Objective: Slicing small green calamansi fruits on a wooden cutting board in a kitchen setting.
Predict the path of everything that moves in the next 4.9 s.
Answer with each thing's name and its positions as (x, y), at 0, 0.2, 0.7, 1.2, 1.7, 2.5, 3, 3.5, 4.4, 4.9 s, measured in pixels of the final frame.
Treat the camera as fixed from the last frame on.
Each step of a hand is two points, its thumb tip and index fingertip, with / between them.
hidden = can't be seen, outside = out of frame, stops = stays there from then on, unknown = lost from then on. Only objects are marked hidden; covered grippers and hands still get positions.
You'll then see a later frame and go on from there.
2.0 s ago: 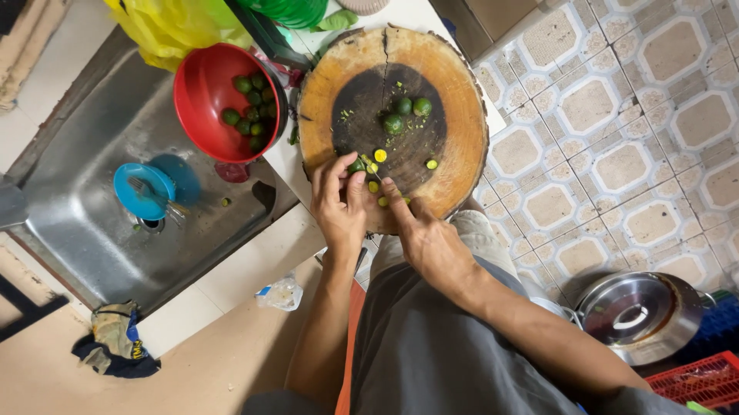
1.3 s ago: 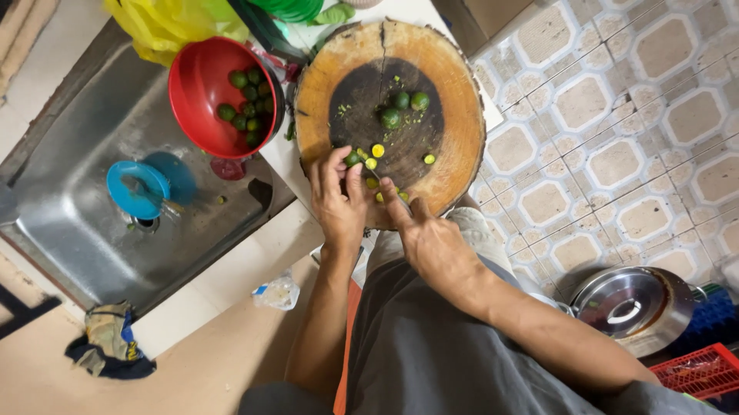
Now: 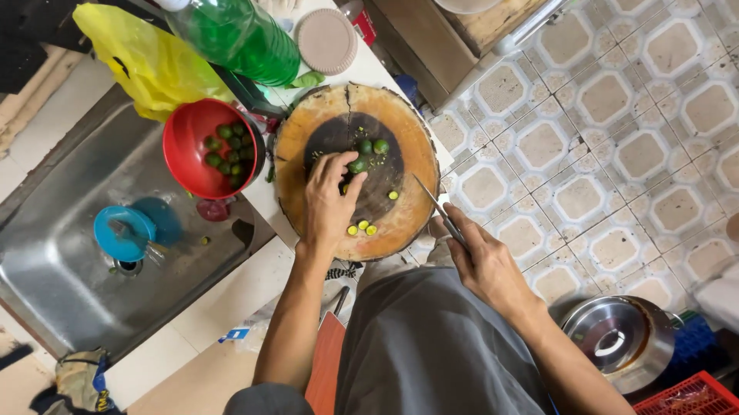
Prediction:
small kitchen knife: (436, 205) (421, 205) (383, 200) (381, 197) (376, 190) (389, 216) (408, 212) (403, 200) (381, 187) (368, 175)
green calamansi fruit: (357, 166) (359, 188) (363, 189) (363, 186) (365, 189) (264, 179) hidden hidden hidden hidden
green calamansi fruit: (365, 146) (365, 146) (365, 146) (365, 146) (365, 146) (365, 146) (369, 153) (361, 175) stops
left hand: (362, 175)/(353, 155) (366, 193)/(363, 174) (373, 195)/(363, 186) (372, 190)/(363, 184) (372, 192)/(366, 187) (266, 183)/(248, 173) (376, 163)/(373, 143) (361, 180)/(353, 167) (363, 171)/(360, 165) (363, 172)/(361, 167)
right hand: (447, 241)/(443, 204) (432, 236)/(423, 203) (407, 235)/(390, 202) (409, 237)/(388, 206) (391, 221)/(375, 194) (410, 253)/(396, 219) (427, 251)/(418, 219) (423, 236)/(410, 203) (404, 223)/(386, 194) (386, 215)/(374, 180)

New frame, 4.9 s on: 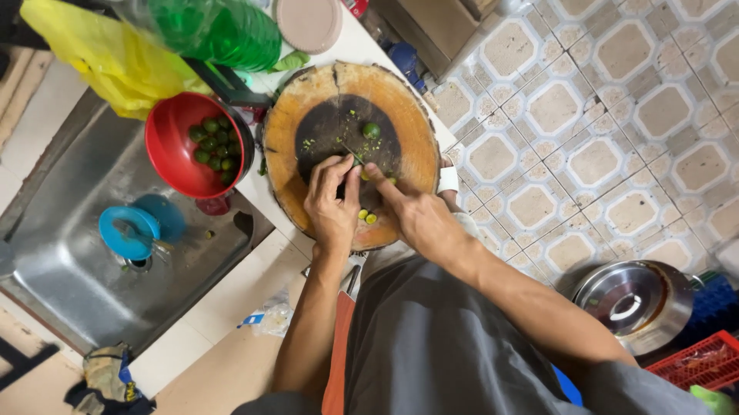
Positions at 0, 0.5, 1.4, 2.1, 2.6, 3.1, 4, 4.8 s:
small kitchen knife: (363, 165) (374, 182) (397, 203) (441, 174) (411, 169) (404, 168) (390, 157) (385, 158)
green calamansi fruit: (354, 164) (355, 164) (168, 157) hidden hidden hidden hidden hidden
green calamansi fruit: (371, 131) (371, 131) (371, 131) (375, 139) (371, 151) (367, 147) (364, 140) (360, 143)
left hand: (357, 163)/(354, 158) (356, 169)/(350, 163) (162, 162)/(150, 150) (377, 149)/(372, 131) (373, 158)/(371, 145) (367, 158)/(362, 143) (366, 141)/(363, 133) (362, 146)/(354, 139)
right hand: (385, 206)/(370, 170) (407, 225)/(382, 185) (417, 236)/(403, 204) (447, 208)/(446, 165) (420, 201)/(410, 163) (421, 201)/(412, 169) (427, 191)/(398, 159) (422, 197)/(394, 164)

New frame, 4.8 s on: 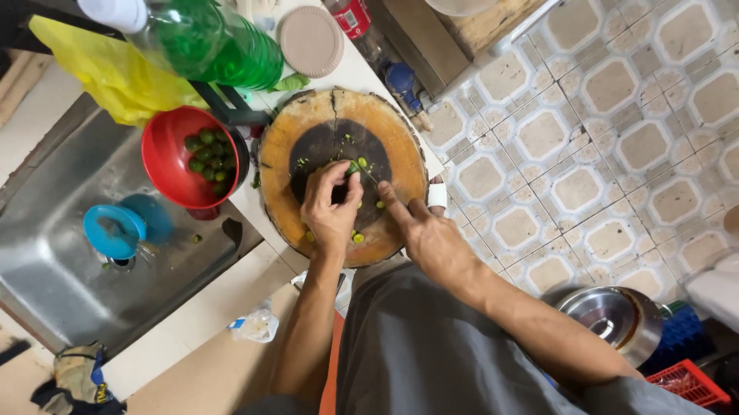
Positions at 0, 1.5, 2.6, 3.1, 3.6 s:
red plastic bowl of calamansi: (193, 159) hidden outside hidden hidden
right hand: (408, 222)/(384, 189) (660, 236)/(627, 210) outside unknown

